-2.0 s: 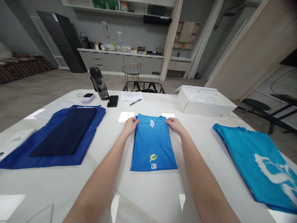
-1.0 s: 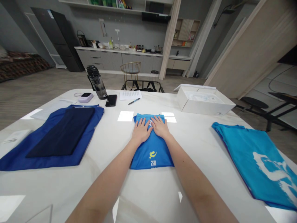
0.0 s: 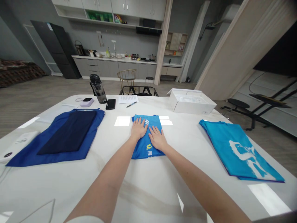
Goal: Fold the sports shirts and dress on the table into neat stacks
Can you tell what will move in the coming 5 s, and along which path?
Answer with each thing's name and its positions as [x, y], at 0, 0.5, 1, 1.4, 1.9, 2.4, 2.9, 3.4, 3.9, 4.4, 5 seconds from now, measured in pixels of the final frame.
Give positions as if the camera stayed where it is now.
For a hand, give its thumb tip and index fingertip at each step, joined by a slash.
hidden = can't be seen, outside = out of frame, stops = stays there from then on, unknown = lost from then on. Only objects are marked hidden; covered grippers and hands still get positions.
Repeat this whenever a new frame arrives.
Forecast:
bright blue sports shirt with yellow logo: [147, 136] [147, 136] [147, 136] [147, 136] [149, 139] [152, 156] [150, 153] [151, 154] [153, 154] [228, 170] [254, 163]
left hand: [147, 124]/[144, 119] [152, 140]/[152, 134] [151, 145]/[149, 136] [145, 159]/[146, 148] [131, 163]/[136, 162] [139, 169]/[140, 168] [137, 135]/[131, 130] [141, 131]/[140, 131] [146, 127]/[144, 127] [215, 136]/[210, 133] [224, 135]/[221, 134]
right hand: [149, 133]/[149, 127] [153, 136]/[154, 129] [153, 144]/[152, 136] [160, 154]/[160, 144] [168, 158]/[166, 160] [167, 161]/[168, 158] [156, 134]/[158, 135] [158, 134]/[157, 131] [163, 133]/[162, 131] [241, 153]/[237, 144] [250, 139]/[245, 136]

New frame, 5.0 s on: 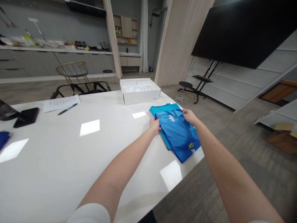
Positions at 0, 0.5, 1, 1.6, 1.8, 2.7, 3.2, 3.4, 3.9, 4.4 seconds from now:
bright blue sports shirt with yellow logo: [180, 133] [175, 126] [169, 126] stops
navy dress with patterned shoulders: outside outside outside outside outside outside [6, 153] [47, 142] [93, 150] [98, 155]
left hand: [162, 116]/[161, 115] [156, 113]/[150, 107] [130, 123]/[131, 118] [5, 169]/[13, 160] outside outside [36, 145]/[45, 145] [76, 149]/[81, 151] [74, 143]/[71, 139] [97, 135]/[96, 126]
right hand: [181, 113]/[179, 111] [177, 107]/[179, 106] [141, 117]/[140, 118] [68, 155]/[73, 153] [69, 154]/[75, 153] [76, 151]/[82, 151] [77, 145]/[84, 145] [84, 136]/[90, 137] [96, 146]/[95, 143] [90, 179]/[95, 177]

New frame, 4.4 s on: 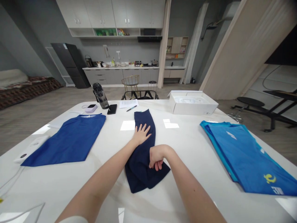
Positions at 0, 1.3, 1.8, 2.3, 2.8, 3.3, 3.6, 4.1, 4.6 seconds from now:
navy dress with patterned shoulders: [145, 152] [146, 154] [146, 156] [143, 153] [140, 149] [144, 140] [144, 140] [144, 137] [144, 137]
left hand: [150, 135]/[150, 127] [130, 123]/[129, 120] [138, 121]/[138, 121] unknown
right hand: [150, 170]/[155, 170] [163, 139]/[163, 138] [158, 137]/[159, 139] [148, 133]/[148, 134] [130, 127]/[133, 126] [170, 119]/[171, 120] [168, 120]/[169, 118] [155, 120]/[159, 117] [155, 119]/[157, 118]

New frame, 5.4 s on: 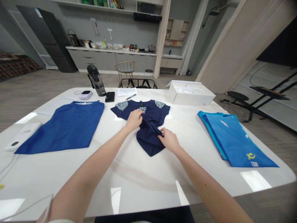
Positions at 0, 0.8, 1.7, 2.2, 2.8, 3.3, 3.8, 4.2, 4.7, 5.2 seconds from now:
navy dress with patterned shoulders: [148, 126] [141, 130] [146, 141] [146, 146] [147, 148] [147, 148] [147, 148] [150, 144] [150, 143] [149, 145]
left hand: [140, 116]/[144, 114] [127, 157]/[138, 155] [125, 182]/[128, 179] [128, 183]/[124, 185] [141, 132]/[141, 127] [132, 113]/[127, 109] [130, 113]/[123, 109] [149, 110]/[150, 109] [171, 114]/[166, 111] [160, 111]/[161, 113]
right hand: [160, 135]/[160, 133] [158, 151]/[150, 146] [179, 175]/[183, 177] [173, 175]/[177, 177] [158, 131]/[159, 130] [163, 113]/[166, 110] [165, 111]/[171, 107] [166, 111]/[171, 109] [165, 106]/[168, 107] [158, 104]/[163, 104]

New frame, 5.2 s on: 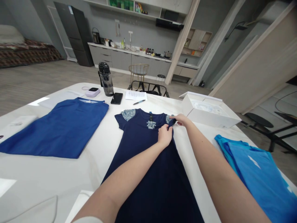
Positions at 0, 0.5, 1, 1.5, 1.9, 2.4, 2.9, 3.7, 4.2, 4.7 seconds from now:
navy dress with patterned shoulders: [151, 170] [142, 169] [136, 170] [138, 173] [139, 174] [138, 177] [137, 174] [134, 184] [135, 185] [138, 180]
left hand: [171, 127]/[172, 129] [157, 123]/[158, 122] [143, 130]/[140, 120] [152, 140]/[151, 130] [151, 140]/[150, 130] [152, 154]/[158, 149] [160, 206]/[169, 199] outside outside [143, 206]/[145, 196]
right hand: [168, 117]/[174, 118] [160, 106]/[163, 108] [148, 111]/[147, 112] [154, 128]/[153, 123] [155, 147]/[153, 141] [159, 195]/[162, 175] outside outside outside [158, 205]/[158, 203]

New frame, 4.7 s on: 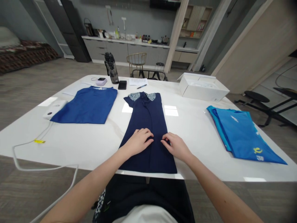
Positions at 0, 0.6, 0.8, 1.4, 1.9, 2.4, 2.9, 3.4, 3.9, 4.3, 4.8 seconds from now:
navy dress with patterned shoulders: [148, 129] [145, 134] [146, 132] [146, 125] [149, 128] [149, 129] [150, 132] [150, 135] [151, 136] [151, 132] [149, 133]
left hand: [153, 141]/[154, 137] [131, 98]/[128, 95] [130, 98]/[126, 97] [136, 88]/[135, 88] [156, 100]/[156, 98] [151, 103]/[152, 104] [151, 107]/[154, 105] [144, 124]/[143, 121] [137, 132]/[138, 130] [128, 147]/[130, 146] [123, 165]/[126, 161]
right hand: [162, 140]/[162, 141] [141, 99]/[139, 99] [140, 94]/[137, 93] [139, 91]/[137, 90] [157, 93]/[157, 95] [155, 96]/[156, 98] [159, 98]/[160, 97] [150, 117]/[146, 116] [143, 124]/[141, 124] [141, 131]/[139, 128] [134, 147]/[132, 146]

